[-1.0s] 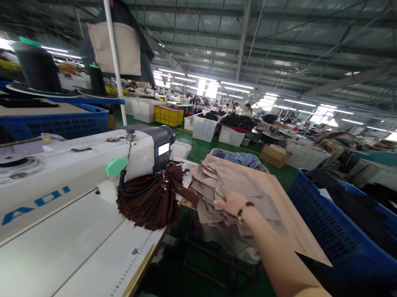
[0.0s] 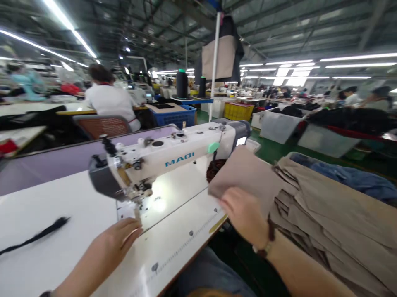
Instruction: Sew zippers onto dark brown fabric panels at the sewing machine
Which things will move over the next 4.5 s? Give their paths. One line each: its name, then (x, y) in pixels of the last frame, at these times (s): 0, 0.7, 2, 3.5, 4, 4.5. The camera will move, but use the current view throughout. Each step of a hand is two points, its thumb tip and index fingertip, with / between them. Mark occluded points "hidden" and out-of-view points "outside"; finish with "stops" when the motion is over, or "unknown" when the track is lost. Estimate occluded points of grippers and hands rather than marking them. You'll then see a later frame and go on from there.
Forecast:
beige fabric lining piece: (247, 177) (183, 212) (184, 244) hidden hidden (175, 226)
right hand: (223, 201)/(227, 206) (184, 239)/(186, 245) (150, 244)/(141, 221) (199, 231)/(192, 232) (231, 172)/(226, 174) (222, 175)/(219, 176)

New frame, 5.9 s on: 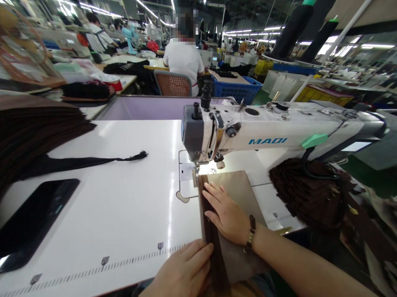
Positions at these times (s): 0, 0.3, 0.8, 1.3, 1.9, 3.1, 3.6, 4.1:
beige fabric lining piece: (234, 216) (236, 216) (236, 214) (235, 208) (237, 202) (234, 186) (233, 206) (233, 210)
dark brown zipper strip: (212, 231) (211, 233) (211, 227) (211, 221) (212, 218) (205, 203) (210, 219) (211, 219)
left hand: (214, 275)/(213, 269) (201, 218)/(206, 214) (201, 197)/(204, 187) (198, 191)/(202, 178) (186, 187)/(190, 173) unknown
right hand: (208, 211)/(202, 194) (210, 209)/(202, 193) (211, 208)/(201, 192) (209, 197)/(200, 182) (208, 195)/(199, 182) (204, 200)/(199, 182) (202, 203)/(200, 180) (201, 204)/(201, 180)

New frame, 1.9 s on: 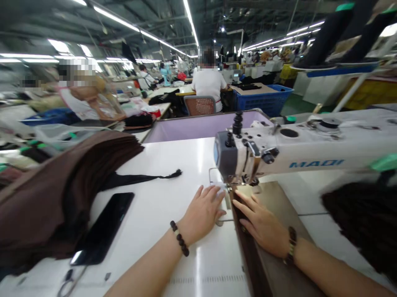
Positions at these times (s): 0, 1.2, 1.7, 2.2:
beige fabric lining piece: (279, 231) (272, 210) (275, 235) (275, 240)
dark brown zipper strip: (249, 246) (240, 226) (247, 246) (248, 247)
right hand: (243, 217)/(231, 201) (238, 222)/(231, 201) (237, 226)/(232, 199) (236, 228)/(233, 199)

